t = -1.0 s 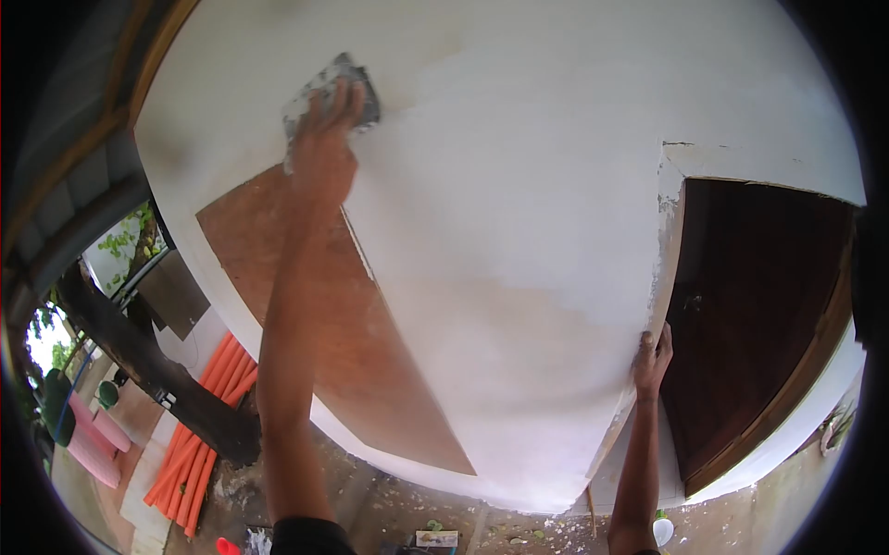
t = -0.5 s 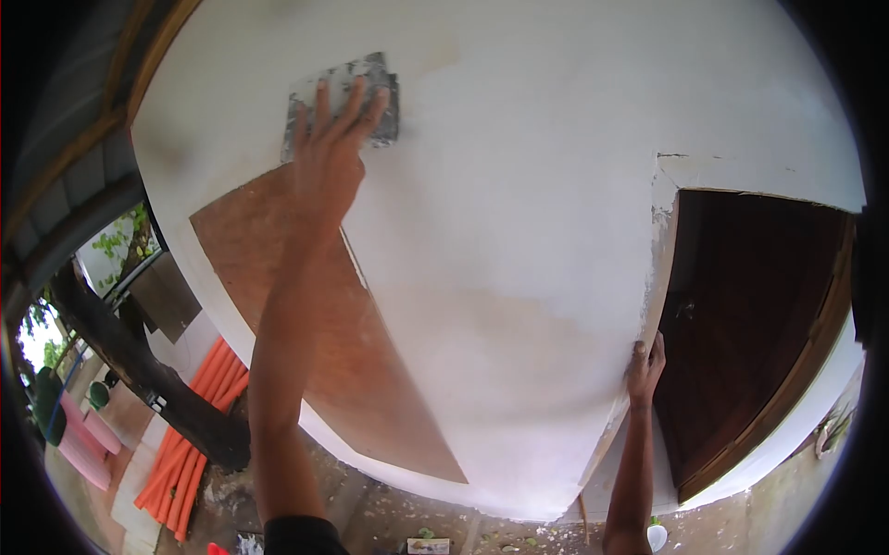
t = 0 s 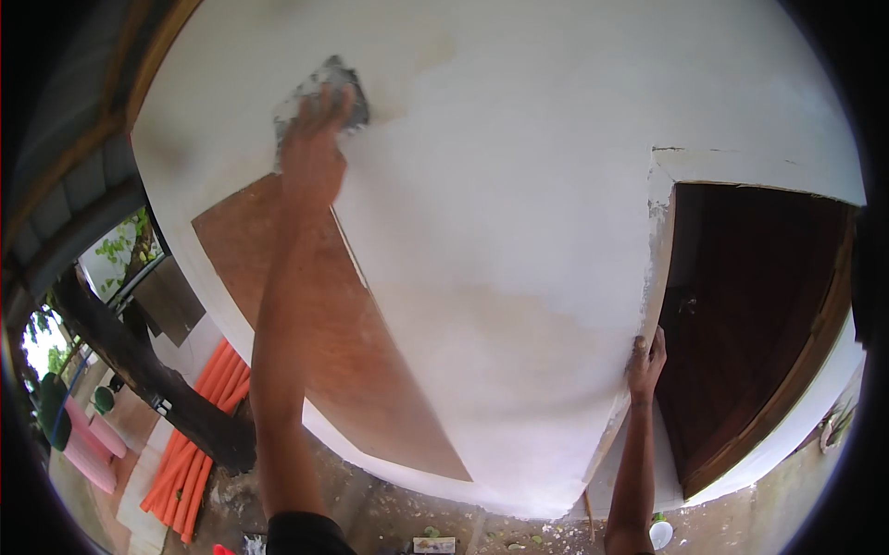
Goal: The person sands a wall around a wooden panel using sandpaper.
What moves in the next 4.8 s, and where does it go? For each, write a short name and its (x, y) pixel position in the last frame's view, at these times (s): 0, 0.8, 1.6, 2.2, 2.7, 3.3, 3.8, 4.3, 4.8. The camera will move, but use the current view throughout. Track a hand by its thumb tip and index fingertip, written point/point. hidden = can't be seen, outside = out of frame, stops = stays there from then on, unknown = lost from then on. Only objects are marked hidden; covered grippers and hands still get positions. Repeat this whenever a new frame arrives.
gray sandpaper sheet: (321, 108) (271, 135) (312, 124) (271, 145) (238, 176) (240, 193) (243, 188) (253, 178) (238, 161)
left hand: (314, 138)/(345, 84) (274, 166)/(280, 120) (307, 153)/(332, 108) (272, 172)/(291, 128) (243, 200)/(254, 160) (244, 222)/(241, 195) (241, 212)/(231, 181) (252, 199)/(244, 159) (242, 181)/(237, 146)

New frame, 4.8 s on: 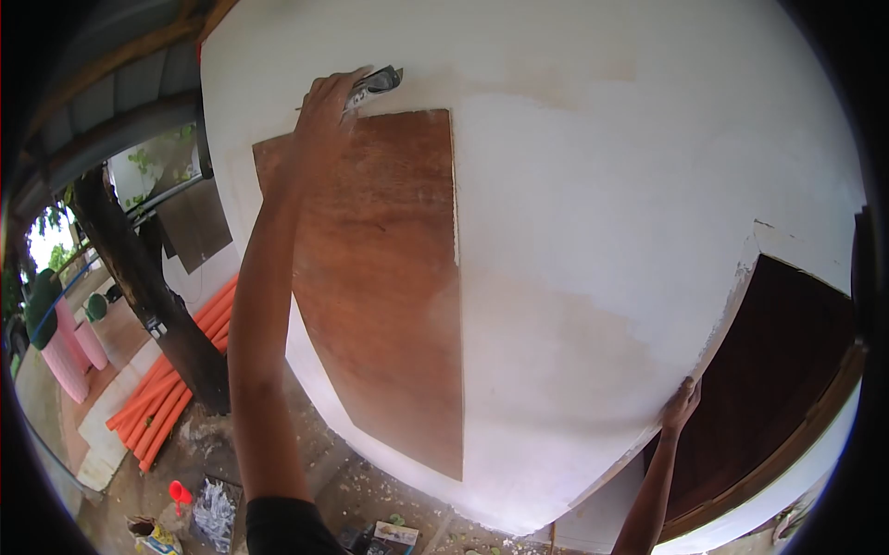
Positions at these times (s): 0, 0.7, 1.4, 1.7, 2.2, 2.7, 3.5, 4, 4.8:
gray sandpaper sheet: (364, 89) (393, 103) (388, 92) (360, 74) (414, 101) (399, 81) (455, 74) (448, 96) (411, 84)
left hand: (360, 111)/(369, 72) (378, 118)/(386, 99) (379, 108)/(379, 85) (371, 88)/(370, 64) (394, 108)/(424, 83) (403, 101)/(423, 71) (445, 94)/(478, 66) (435, 109)/(462, 81) (411, 103)/(437, 70)

